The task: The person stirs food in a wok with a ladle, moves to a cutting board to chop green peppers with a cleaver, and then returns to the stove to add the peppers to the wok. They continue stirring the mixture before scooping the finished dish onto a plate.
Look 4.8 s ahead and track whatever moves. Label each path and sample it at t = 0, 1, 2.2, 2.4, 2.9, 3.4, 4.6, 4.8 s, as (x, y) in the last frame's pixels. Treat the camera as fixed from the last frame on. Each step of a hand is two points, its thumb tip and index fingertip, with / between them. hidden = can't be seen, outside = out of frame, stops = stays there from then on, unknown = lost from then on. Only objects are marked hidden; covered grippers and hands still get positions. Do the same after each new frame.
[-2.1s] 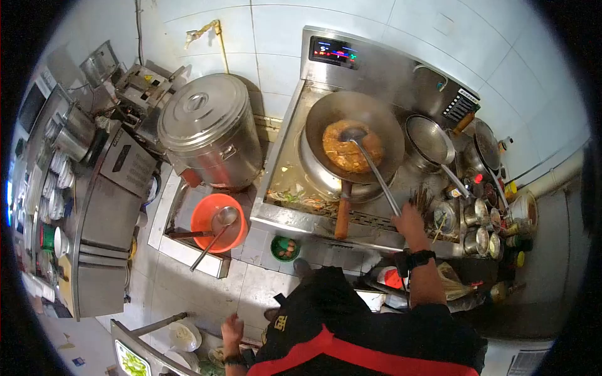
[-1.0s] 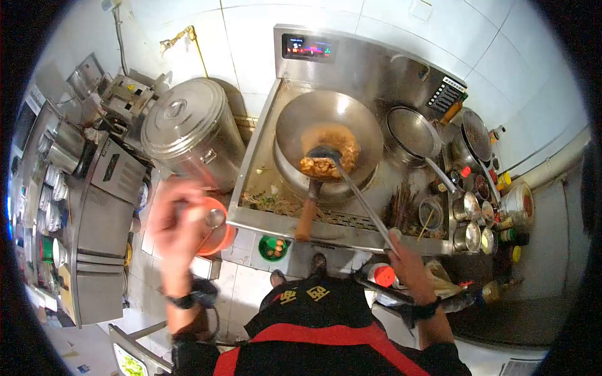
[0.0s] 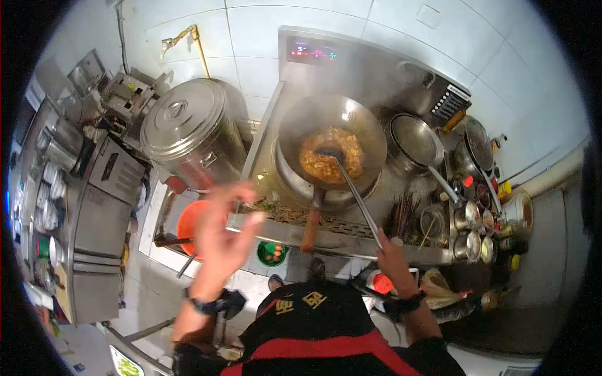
long steel ladle: (351, 185) (358, 189) (359, 173) (356, 177) (364, 176) hidden hidden hidden
left hand: (261, 216)/(247, 191) (317, 241)/(310, 244) (322, 241)/(317, 244) (324, 243)/(318, 246) (246, 279)/(240, 270) (215, 339)/(202, 330) unknown
right hand: (377, 249)/(381, 229) (389, 268)/(391, 247) (378, 245)/(383, 226) (381, 240)/(386, 218) (380, 233)/(383, 216) (274, 236)/(267, 222) outside outside

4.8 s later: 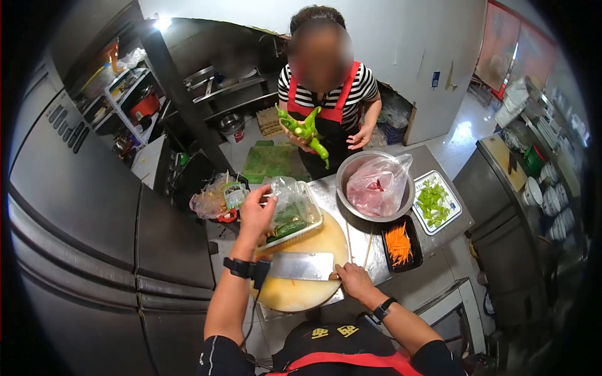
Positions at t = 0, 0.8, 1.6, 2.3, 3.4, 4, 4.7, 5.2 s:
cleaver with wooden handle: (303, 266) (334, 276) (347, 276) (353, 277) (351, 286) (339, 295) (315, 297) (281, 292)
long green pepper: hidden (319, 178) (327, 181) (326, 180) (290, 289) (292, 291) (294, 291) (287, 292)
left hand: (275, 199)/(268, 187) (322, 190)/(310, 178) (312, 180)/(314, 172) (331, 204)/(331, 205) (309, 298)/(306, 281) (309, 300)/(306, 284) (294, 306)/(286, 287) (298, 309)/(285, 287)
right hand: (343, 277)/(339, 265) (367, 296)/(359, 276) (370, 304)/(370, 307) (369, 301)/(370, 309) (368, 307)/(370, 307) (355, 317)/(358, 320) (333, 316)/(339, 318) (305, 317)/(316, 319)

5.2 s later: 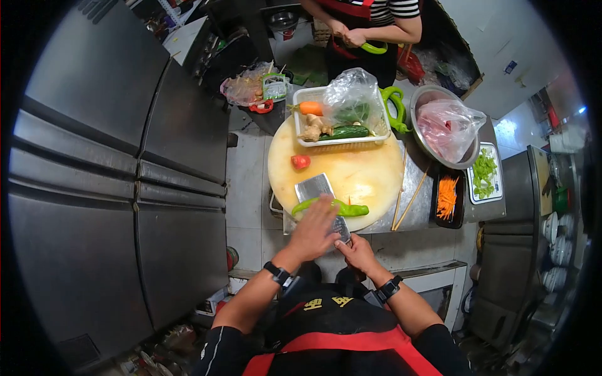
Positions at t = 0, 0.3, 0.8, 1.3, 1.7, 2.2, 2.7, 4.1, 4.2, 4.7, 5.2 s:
cleaver with wooden handle: (322, 205) (376, 198) (384, 195) (379, 199) (376, 204) (358, 206) (353, 205) (345, 207) (349, 206) (341, 208) (338, 207)
long green pepper: (330, 207) (328, 205) (330, 213) (322, 215) (320, 216) (315, 206) (311, 206) (310, 206) (313, 207) (306, 208) (306, 208)
left hand: (337, 232)/(330, 201) (339, 235)/(341, 211) (341, 222)/(349, 204) (337, 220)/(344, 202) (345, 227)/(350, 219) (344, 214)/(342, 215) (342, 216)/(341, 216) (331, 218)/(331, 217) (329, 214)/(329, 211) (328, 217)/(326, 213) (324, 218)/(323, 216)
right hand: (336, 243)/(345, 248) (381, 233)/(387, 239) (407, 222)/(417, 225) (406, 217)/(414, 214) (409, 228)/(416, 221) (400, 227)/(404, 225) (395, 230)/(397, 227) (386, 231)/(387, 227) (391, 231)/(392, 227) (383, 234)/(383, 230) (381, 231)/(384, 228)

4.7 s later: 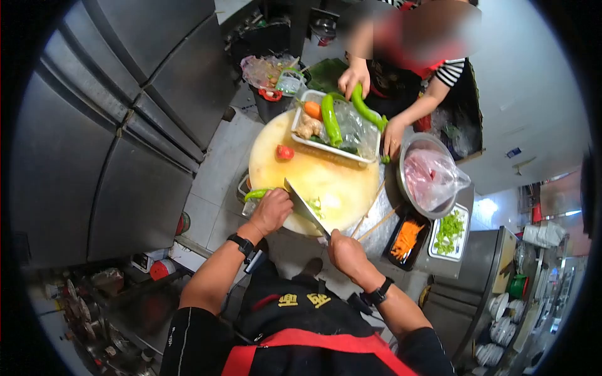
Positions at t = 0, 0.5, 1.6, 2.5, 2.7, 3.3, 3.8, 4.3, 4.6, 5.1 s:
cleaver with wooden handle: (306, 208) (303, 205) (314, 204) (304, 202) (302, 201) (303, 205) (300, 201) (293, 201) stops
long green pepper: (274, 196) (274, 195) (314, 200) stops
left hand: (290, 212)/(290, 207) (286, 211)/(287, 208) (292, 207)/(295, 204) (290, 209)/(290, 206) (289, 204)/(290, 200) (282, 204)/(285, 201) (281, 201)/(281, 200) (278, 201)/(278, 199) (273, 196)/(275, 194) (271, 200)/(275, 198)
right hand: (336, 247)/(337, 243) (335, 241)/(339, 240) (342, 240)/(347, 238) (334, 237)/(338, 235) (327, 232)/(333, 231) (332, 239)/(334, 237) (327, 236)/(332, 235) (318, 235)/(323, 234) (314, 234)/(320, 233) (320, 233)/(325, 232)

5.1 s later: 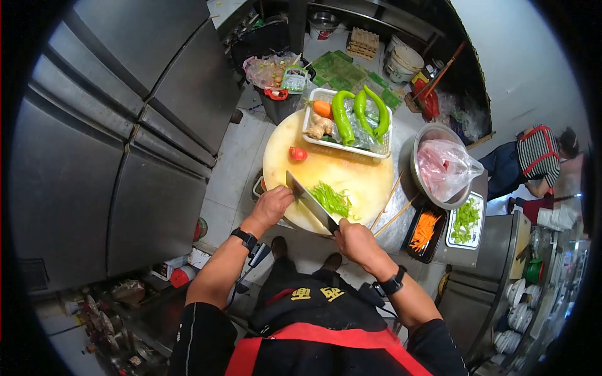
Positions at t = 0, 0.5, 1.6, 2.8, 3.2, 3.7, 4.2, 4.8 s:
cleaver with wooden handle: (309, 201) (308, 203) (368, 208) (446, 255) (379, 233) (381, 229) (366, 213) (342, 232)
long green pepper: (331, 199) (331, 199) (351, 200) (429, 232) stops
curved green pepper: (340, 117) (340, 117) (340, 117) (340, 117) (347, 113) (324, 208) (321, 208) (318, 208)
left hand: (288, 204)/(292, 201) (286, 208)/(291, 203) (368, 209)/(356, 187) (411, 191)/(426, 185) (344, 124)/(363, 119) (340, 221)/(352, 204) (344, 219)/(345, 195) (302, 230)/(303, 204)
right hand: (340, 234)/(345, 232) (329, 235)/(336, 234) (370, 238)/(371, 244) (435, 285)/(432, 288) (378, 261)/(376, 266) (383, 257)/(381, 263) (369, 243)/(366, 248) (350, 260)/(351, 266)

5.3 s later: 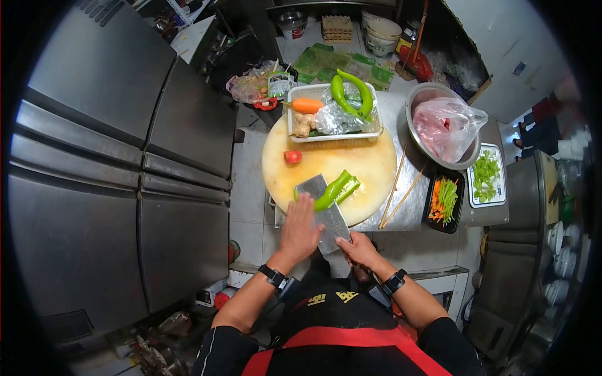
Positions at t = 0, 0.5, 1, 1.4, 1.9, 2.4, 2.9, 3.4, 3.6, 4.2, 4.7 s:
cleaver with wooden handle: (323, 212) (393, 199) (371, 195) (355, 202) (346, 198) (338, 198) (338, 194) (338, 203) (336, 198) (328, 194) (324, 194)
curved green pepper: (325, 198) (326, 196) (319, 194) (307, 191) (301, 191) (302, 190) (316, 190) (319, 194) (311, 190) (306, 192) (305, 191)
left hand: (319, 224)/(309, 198) (325, 209)/(328, 189) (318, 189)/(321, 177) (330, 209)/(333, 199) (331, 207)/(330, 204) (331, 205)/(330, 200) (328, 207)/(328, 201) (323, 206)/(326, 199) (321, 203)/(321, 196) (315, 202)/(315, 196) (311, 199)/(309, 196)
right hand: (337, 238)/(340, 243) (403, 229)/(409, 236) (388, 225)/(398, 230) (383, 236)/(389, 235) (379, 229)/(385, 227) (369, 228)/(372, 227) (367, 235)/(369, 228) (364, 231)/(365, 225) (359, 235)/(363, 231) (355, 230)/(361, 229) (354, 228)/(359, 227)

